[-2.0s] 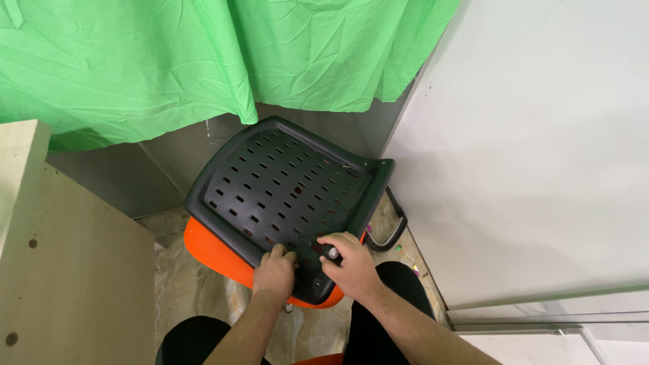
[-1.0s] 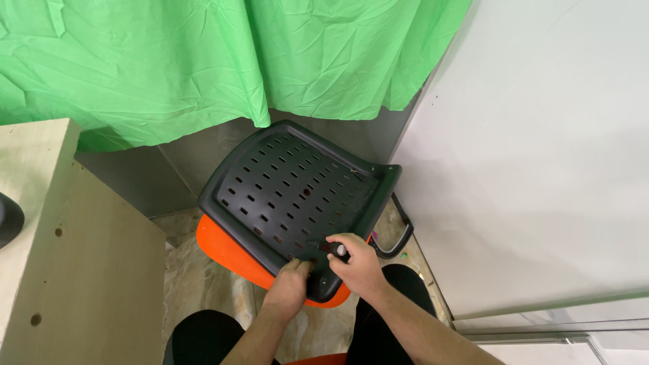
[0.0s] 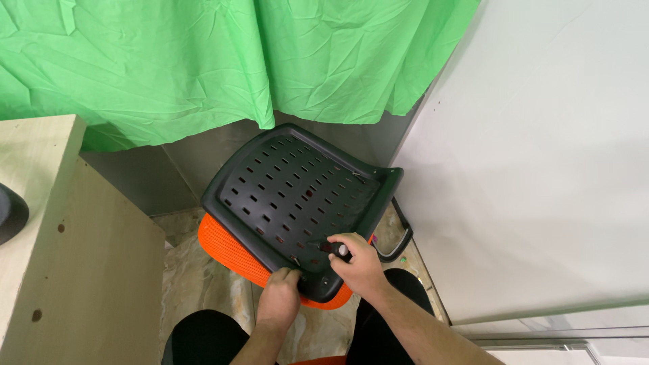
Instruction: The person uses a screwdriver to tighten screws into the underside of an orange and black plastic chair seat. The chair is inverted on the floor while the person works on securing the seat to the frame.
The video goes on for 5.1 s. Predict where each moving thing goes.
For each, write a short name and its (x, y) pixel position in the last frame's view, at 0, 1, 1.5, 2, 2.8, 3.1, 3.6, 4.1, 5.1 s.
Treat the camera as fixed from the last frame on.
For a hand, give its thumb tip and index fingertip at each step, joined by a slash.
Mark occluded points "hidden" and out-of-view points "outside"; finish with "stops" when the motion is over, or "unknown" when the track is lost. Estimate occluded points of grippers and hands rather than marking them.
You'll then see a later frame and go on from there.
black and red screwdriver: (337, 248) (327, 253) (328, 254) (328, 252) (320, 242) (317, 244) (310, 240) (309, 244) (302, 245)
left hand: (292, 286)/(299, 274) (297, 283)/(300, 278) (299, 281)/(302, 278) (303, 275)/(301, 266) (306, 275)/(305, 266) (305, 276)/(304, 270) stops
right hand: (331, 256)/(331, 239) (322, 261)/(321, 243) (324, 262)/(323, 245) (322, 258)/(322, 241) (314, 244)/(312, 220) (310, 248)/(306, 224) (308, 248)/(300, 218) (305, 249)/(298, 226) (302, 246)/(287, 219)

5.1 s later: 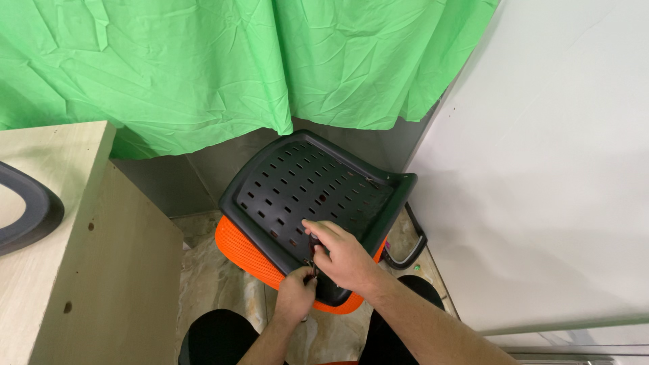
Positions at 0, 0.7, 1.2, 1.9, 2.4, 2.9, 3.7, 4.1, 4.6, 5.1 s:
black and red screwdriver: (314, 245) (315, 246) (310, 247) (312, 240) (314, 241) (326, 238) stops
left hand: (315, 281)/(315, 272) (314, 280)/(311, 276) (322, 261)/(309, 245) (319, 255)/(314, 241) (315, 255)/(313, 238) (328, 252)/(326, 233) (328, 252)/(328, 237) (328, 254)/(324, 233) (329, 253)/(328, 239) (329, 254)/(326, 241)
right hand: (315, 246)/(301, 220) (319, 245)/(304, 220) (313, 252)/(303, 232) (310, 241)/(308, 233) (314, 250)/(306, 230) (325, 246)/(320, 227) (332, 233)/(321, 224) (321, 241)/(319, 231) (328, 239)/(317, 228) (322, 245)/(321, 233)

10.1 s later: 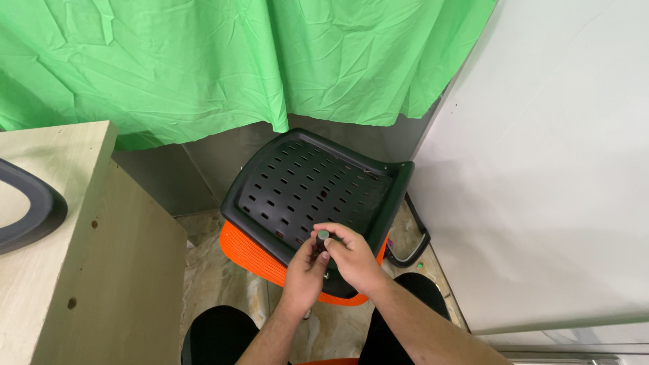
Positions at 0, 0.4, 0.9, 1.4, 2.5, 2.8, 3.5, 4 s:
black and red screwdriver: (322, 239) (321, 239) (323, 238) (322, 240) (321, 258) (321, 259) (324, 258) (329, 246)
left hand: (328, 252)/(328, 237) (331, 254)/(324, 239) (331, 257)/(323, 236) (329, 253)/(329, 238) (325, 280)/(322, 272) (324, 277)/(323, 271) (323, 276)/(325, 269) (337, 262)/(328, 246)
right hand: (326, 241)/(315, 229) (321, 244)/(321, 232) (321, 244)/(315, 233) (326, 238)/(316, 230) (323, 261)/(313, 240) (324, 259)/(327, 247) (323, 261)/(318, 243) (324, 255)/(322, 241)

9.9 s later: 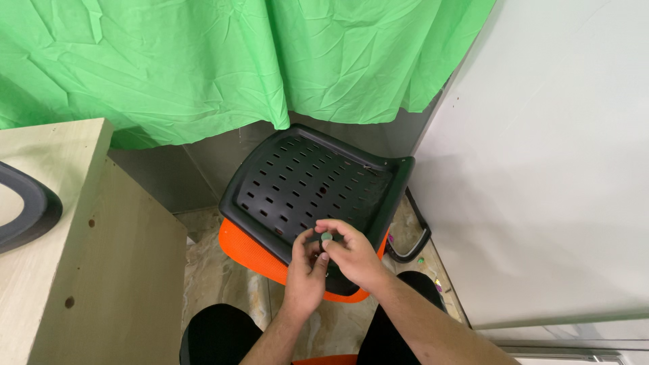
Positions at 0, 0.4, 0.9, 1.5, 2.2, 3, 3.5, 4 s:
black and red screwdriver: (326, 240) (331, 242) (335, 241) (359, 235) (362, 238) (370, 239) (365, 242) (364, 243)
left hand: (326, 255)/(313, 232) (334, 256)/(322, 233) (328, 258)/(324, 236) (322, 266)/(322, 259) (333, 276)/(331, 274) (348, 281)/(337, 278) (338, 278)/(331, 277) (329, 276)/(329, 271)
right hand: (326, 243)/(319, 227) (325, 242)/(314, 233) (325, 251)/(323, 228) (356, 234)/(358, 227) (359, 237)/(362, 232) (369, 238)/(373, 232) (361, 243)/(366, 235) (363, 243)/(365, 237)

